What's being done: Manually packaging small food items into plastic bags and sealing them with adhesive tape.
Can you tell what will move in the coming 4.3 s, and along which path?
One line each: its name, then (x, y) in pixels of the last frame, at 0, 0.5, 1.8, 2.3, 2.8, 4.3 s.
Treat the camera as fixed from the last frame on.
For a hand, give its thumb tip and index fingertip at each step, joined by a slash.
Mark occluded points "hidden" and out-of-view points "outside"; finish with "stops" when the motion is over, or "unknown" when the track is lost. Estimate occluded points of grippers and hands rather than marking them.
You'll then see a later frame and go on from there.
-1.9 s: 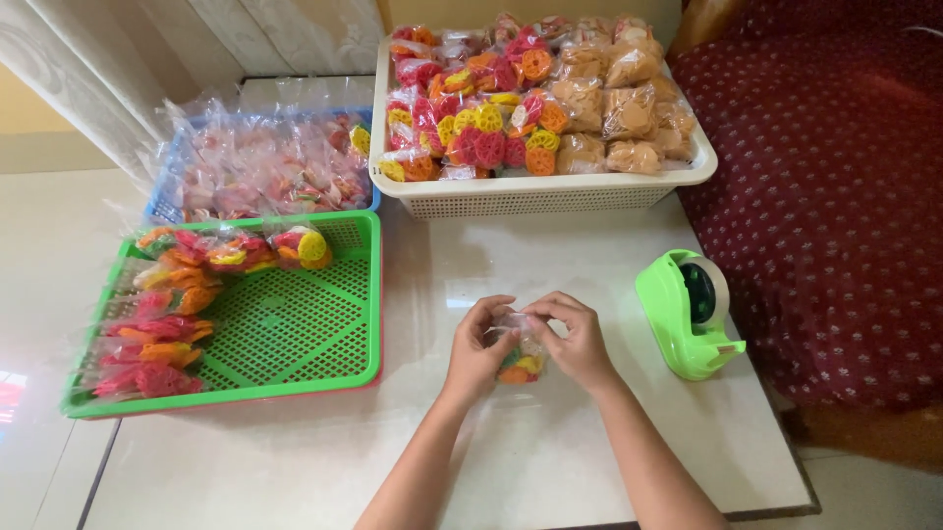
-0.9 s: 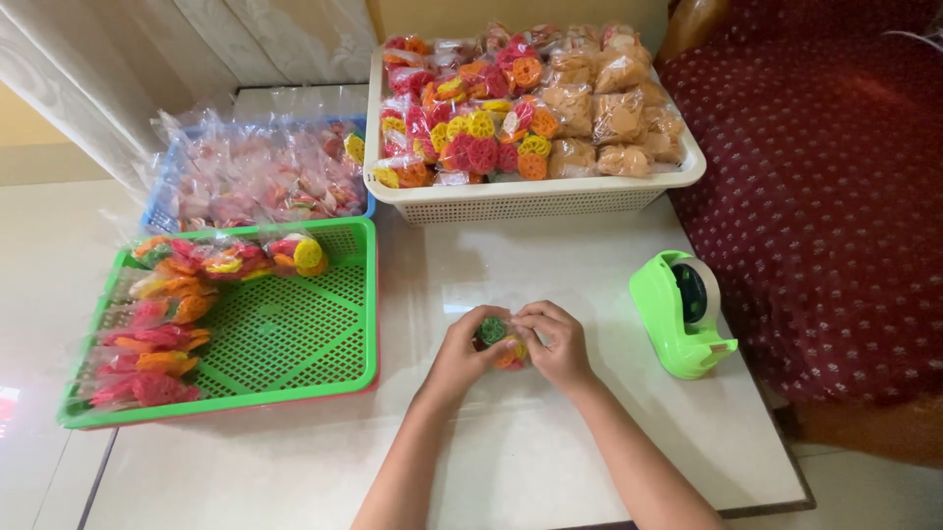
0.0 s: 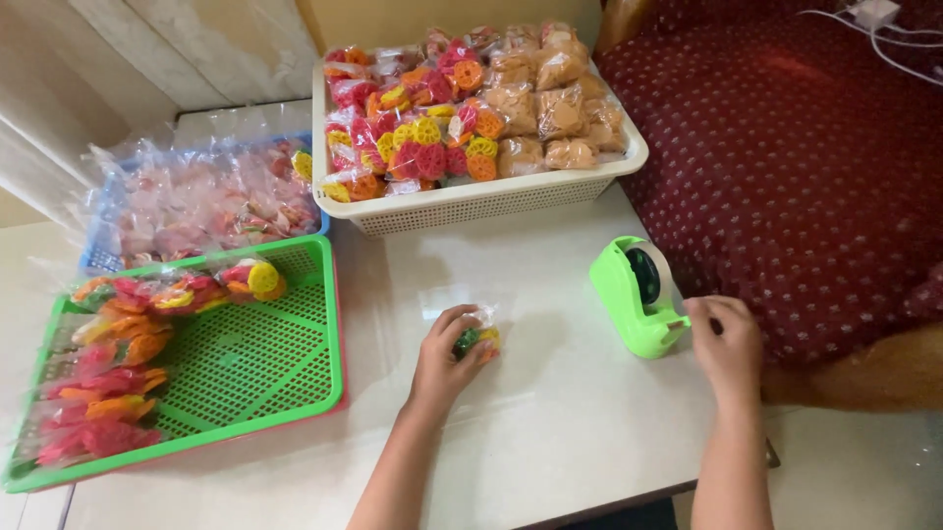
right hand: (692, 304)/(689, 306) (684, 324)/(689, 328) (672, 336)/(673, 342) stops

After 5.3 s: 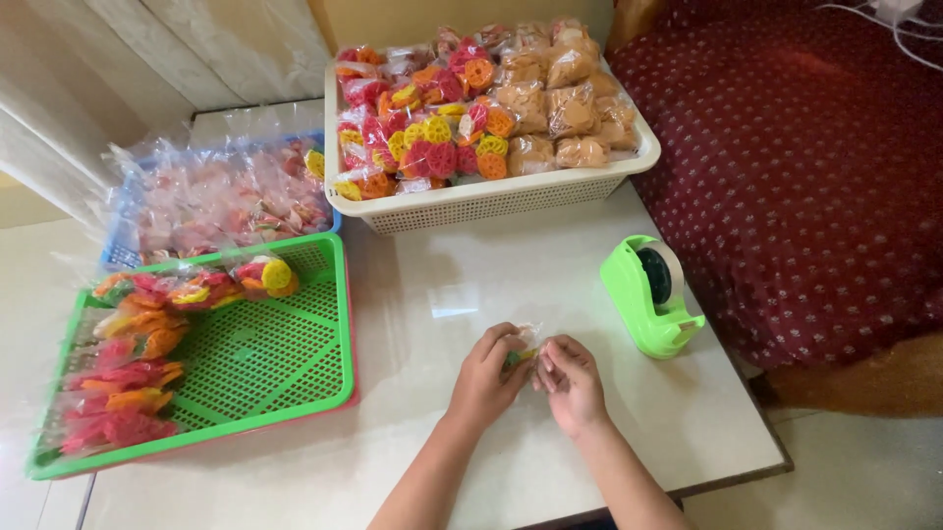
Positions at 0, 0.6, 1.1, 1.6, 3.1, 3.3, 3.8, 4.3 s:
small clear bag of green, red and orange crackers: (520, 352) (529, 351) (532, 345) (528, 347) (507, 349) (508, 349) (511, 349) (494, 331)
left hand: (527, 362)/(522, 348) (527, 361)/(525, 350) (532, 359)/(535, 350) (527, 360)/(527, 339) (527, 377)/(509, 331) (528, 380)/(512, 330) (528, 380)/(514, 333) (516, 346)/(479, 307)
right hand: (550, 346)/(548, 358) (554, 353)/(553, 369) (552, 348)/(541, 352) (546, 349)/(536, 358) (514, 348)/(534, 358) (517, 358)/(535, 362) (520, 356)/(539, 361) (519, 352)/(527, 313)

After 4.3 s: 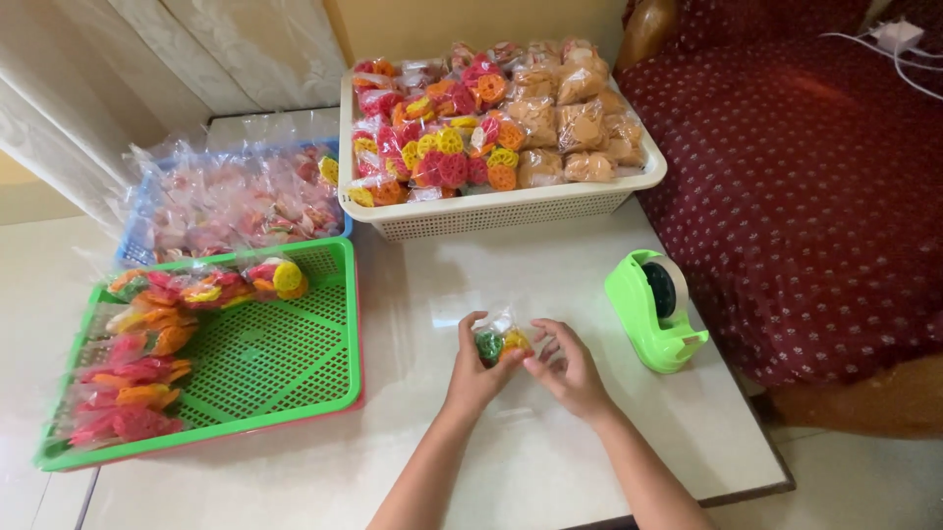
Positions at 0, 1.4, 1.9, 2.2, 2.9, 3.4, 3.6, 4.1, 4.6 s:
small clear bag of green, red and orange crackers: (501, 340) (450, 59) (400, 55) (405, 67) stops
small clear bag of yellow, red and orange crackers: (276, 278) (276, 278) (276, 278) (276, 278) (276, 278) (307, 244) (431, 315) (505, 347) (511, 370)
left hand: (522, 356)/(486, 316) (440, 78)/(420, 47) (398, 53)/(387, 40) (407, 76)/(392, 69) (244, 266)/(232, 221) (282, 219)/(259, 180) (399, 276)/(393, 256) (500, 346)/(493, 324) (516, 369)/(514, 344)
right hand: (524, 362)/(534, 324) (449, 62)/(463, 42) (410, 66)/(405, 28) (413, 85)/(405, 56) (267, 256)/(270, 217) (325, 223)/(332, 214) (448, 279)/(462, 274) (517, 326)/(522, 337) (524, 349)/(528, 302)

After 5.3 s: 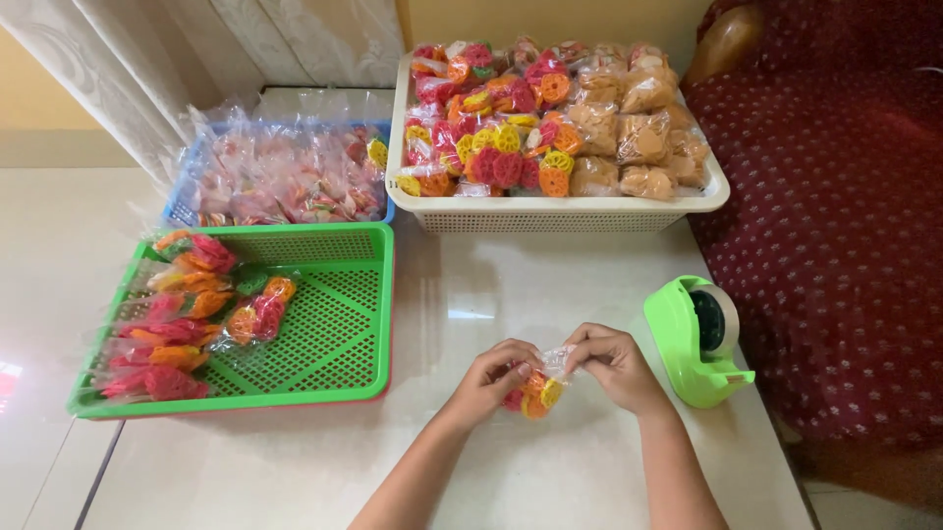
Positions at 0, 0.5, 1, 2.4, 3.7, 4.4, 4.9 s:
small clear bag of yellow, red and orange crackers: (538, 386) (519, 369) (526, 372) (512, 375) (516, 382) (516, 382) (523, 374)
left hand: (531, 366)/(541, 368) (527, 357)/(521, 351) (535, 367)/(529, 364) (507, 339)/(512, 330) (511, 356)/(524, 346) (513, 350)/(518, 341) (523, 357)/(524, 336)
right hand: (575, 360)/(564, 371) (562, 326)/(559, 302) (556, 328)/(555, 327) (526, 352)/(514, 345) (520, 355)/(520, 344) (530, 350)/(520, 349) (535, 339)/(527, 338)

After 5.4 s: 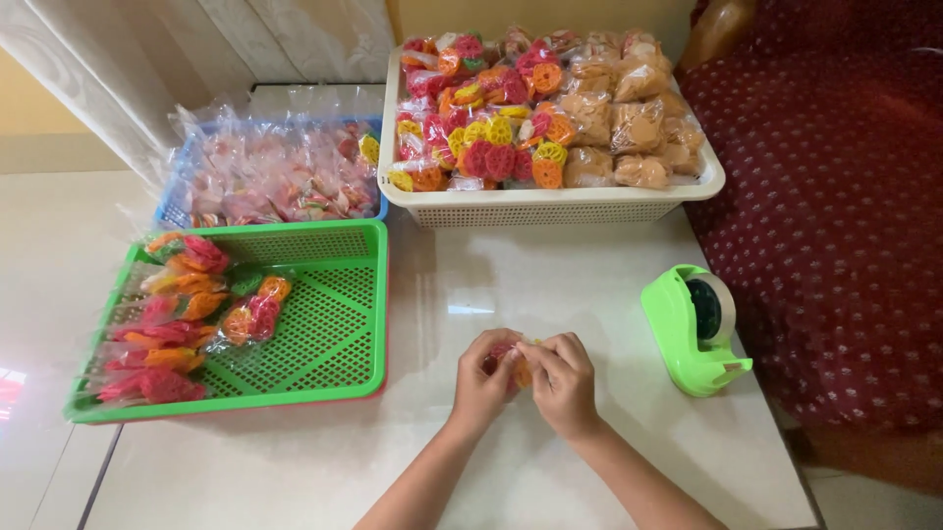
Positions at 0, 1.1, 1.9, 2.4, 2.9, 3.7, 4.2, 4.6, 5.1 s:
small clear bag of yellow, red and orange crackers: (519, 365) (527, 362) (527, 361) (527, 361) (527, 361) (545, 370) (534, 367) (523, 362) (521, 362)
left hand: (517, 349)/(522, 343) (534, 369)/(532, 353) (532, 370)/(534, 359) (532, 369)/(534, 357) (531, 368)/(533, 357) (550, 386)/(552, 376) (547, 383)/(541, 365) (527, 383)/(528, 352) (527, 385)/(527, 353)
right hand: (536, 350)/(519, 344) (745, 350)/(724, 350) (744, 376)/(734, 394) (727, 375)/(726, 385) (743, 382)/(744, 387) (554, 378)/(559, 398) (548, 379)/(544, 391) (532, 373)/(536, 391) (528, 370)/(538, 393)

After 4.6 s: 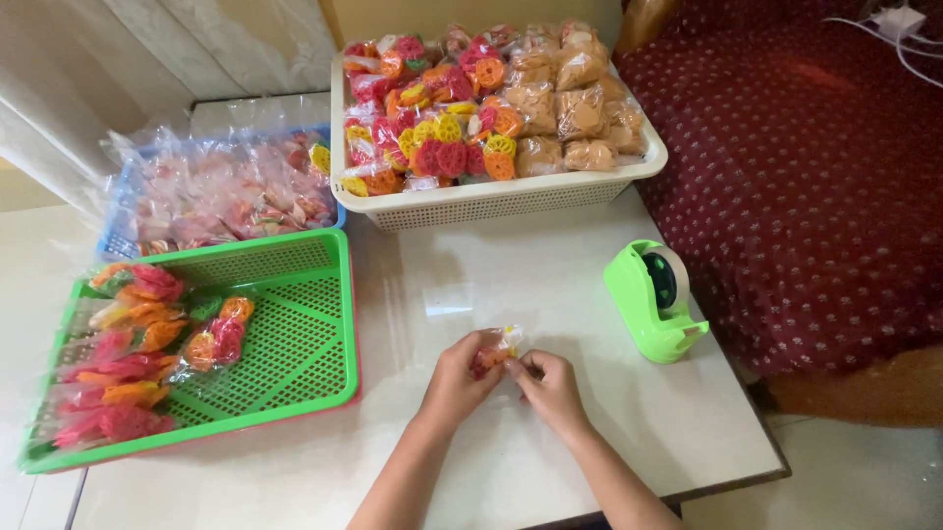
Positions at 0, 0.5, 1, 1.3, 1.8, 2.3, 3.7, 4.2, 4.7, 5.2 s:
small clear bag of yellow, red and orange crackers: (497, 352) (494, 352) (494, 352) (498, 359) (500, 361) (502, 362) (535, 363) (536, 368) (513, 362) (508, 354)
left hand: (502, 372)/(499, 342) (502, 374)/(498, 343) (501, 368)/(497, 336) (504, 356)/(493, 342) (506, 360)/(495, 345) (507, 361)/(498, 347) (530, 381)/(533, 354) (534, 378)/(535, 372) (517, 371)/(519, 352) (518, 376)/(514, 348)
right hand: (506, 362)/(513, 379) (502, 359)/(514, 381) (695, 298)/(694, 305) (680, 299)/(677, 323) (703, 325)/(700, 340) (692, 339)/(684, 349) (542, 366)/(532, 385) (539, 376)/(538, 393) (526, 362)/(524, 375) (516, 353)/(518, 381)

